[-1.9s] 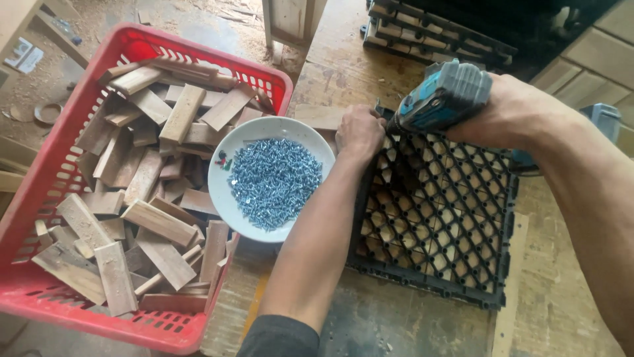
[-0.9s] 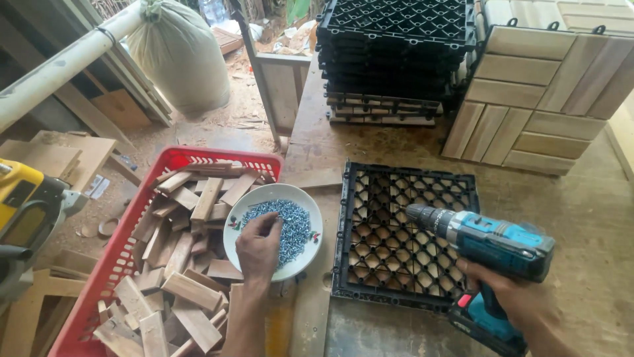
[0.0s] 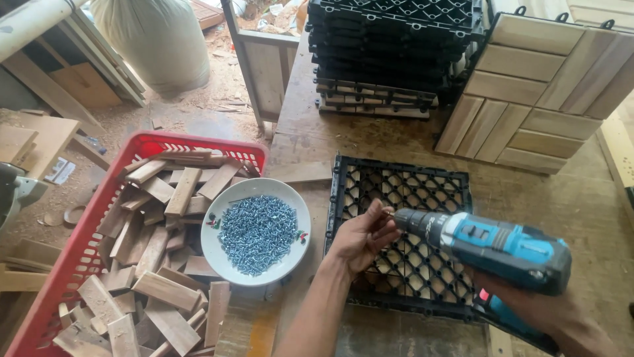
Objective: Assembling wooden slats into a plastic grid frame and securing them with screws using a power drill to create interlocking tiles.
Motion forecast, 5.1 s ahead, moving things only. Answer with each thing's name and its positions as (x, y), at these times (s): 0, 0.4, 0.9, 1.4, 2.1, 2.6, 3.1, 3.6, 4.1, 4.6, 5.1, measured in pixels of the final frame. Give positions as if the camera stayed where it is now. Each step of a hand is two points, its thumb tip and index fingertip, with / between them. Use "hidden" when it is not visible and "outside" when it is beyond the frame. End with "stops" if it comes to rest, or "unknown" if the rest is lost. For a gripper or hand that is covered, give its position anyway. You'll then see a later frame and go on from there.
blue cordless drill: (500, 250) (446, 148) (410, 120) (402, 122) (403, 133) (408, 125) (409, 130) (411, 122) (477, 218) (507, 251) (504, 206)
small silver screw: (387, 211) (375, 164) hidden hidden hidden hidden hidden hidden hidden hidden hidden
small silver screw: hidden hidden hidden hidden hidden hidden hidden hidden (369, 190) (398, 199) (401, 179)
left hand: (376, 200)/(388, 211) (397, 196)/(350, 163) (398, 196)/(351, 163) (397, 195)/(351, 164) (358, 207)/(347, 202) (372, 247)/(367, 272) (338, 233)/(314, 219) (276, 223)/(274, 223) (357, 187)/(361, 187) (390, 192)/(393, 196) (392, 180)/(391, 190)
right hand: (468, 262)/(480, 230) (437, 179)/(448, 188) (417, 161)/(420, 156) (415, 155)/(416, 151) (409, 164)/(422, 166) (415, 161)/(408, 151) (419, 161)/(412, 156) (413, 159)/(419, 153) (448, 239)/(457, 220) (472, 263)/(487, 231) (479, 232)/(494, 214)

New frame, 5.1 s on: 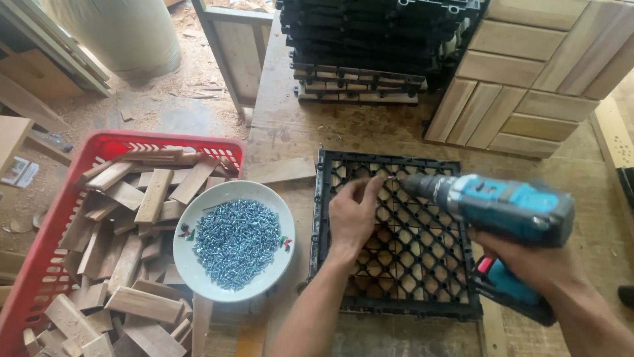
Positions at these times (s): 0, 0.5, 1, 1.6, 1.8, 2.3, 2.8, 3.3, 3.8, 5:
blue cordless drill: (502, 207) (459, 144) (427, 117) (419, 130) (441, 137) (528, 261) (522, 284) (514, 174) (482, 140) (466, 118)
small silver screw: (390, 178) (381, 162) hidden hidden hidden hidden hidden hidden hidden hidden
small silver screw: hidden hidden hidden hidden hidden hidden (407, 215) (412, 165) (403, 164) hidden
left hand: (381, 181)/(380, 189) (406, 201)/(358, 161) (405, 202)/(358, 161) (332, 198)/(316, 177) (268, 230)/(253, 221) (310, 212)/(309, 202) (398, 209)/(402, 211) (410, 212)/(373, 177) (408, 209)/(377, 177) (383, 205)/(367, 179)
right hand: (475, 235)/(491, 214) (448, 180)/(461, 185) (432, 156)/(435, 152) (420, 170)/(434, 149) (430, 182)/(449, 166) (485, 277)/(494, 270) (481, 294)/(504, 265) (490, 207)/(495, 211) (474, 177)/(485, 181) (465, 163)/(464, 163)

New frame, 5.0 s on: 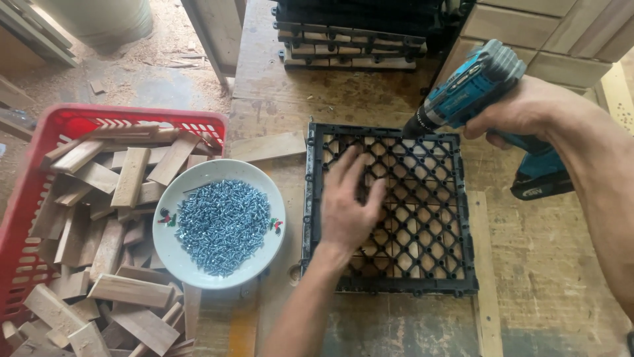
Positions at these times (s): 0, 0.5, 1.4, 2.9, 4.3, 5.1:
blue cordless drill: (473, 87) (446, 107) (444, 223) (402, 177) (404, 209) (454, 290)
left hand: (381, 185)/(363, 157) (244, 217)/(240, 217) (245, 209)/(244, 208) (356, 241)/(356, 237) (222, 232)/(219, 229) (309, 235)/(320, 237)
right hand: (470, 138)/(468, 139) (442, 153)/(457, 146) (418, 236)/(427, 246) (375, 200)/(392, 193) (379, 245)/(400, 202) (421, 317)/(432, 253)

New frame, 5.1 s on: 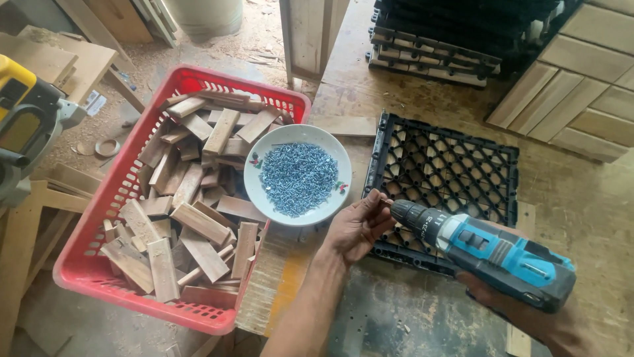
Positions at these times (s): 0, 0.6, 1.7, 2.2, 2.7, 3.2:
blue cordless drill: (500, 260) (459, 174) (471, 221) (509, 277) (512, 263) (476, 218)
small silver screw: (383, 200) (378, 182) hidden hidden hidden hidden
left hand: (374, 194)/(381, 200) (327, 190)/(315, 175) (317, 185)/(319, 173) (376, 204)/(381, 207) (377, 205)/(386, 210) (321, 189)/(308, 177)
right hand: (466, 276)/(482, 230) (430, 190)/(442, 189) (443, 244)/(464, 205) (467, 280)/(478, 308) (474, 281)/(494, 239) (445, 236)/(457, 208)

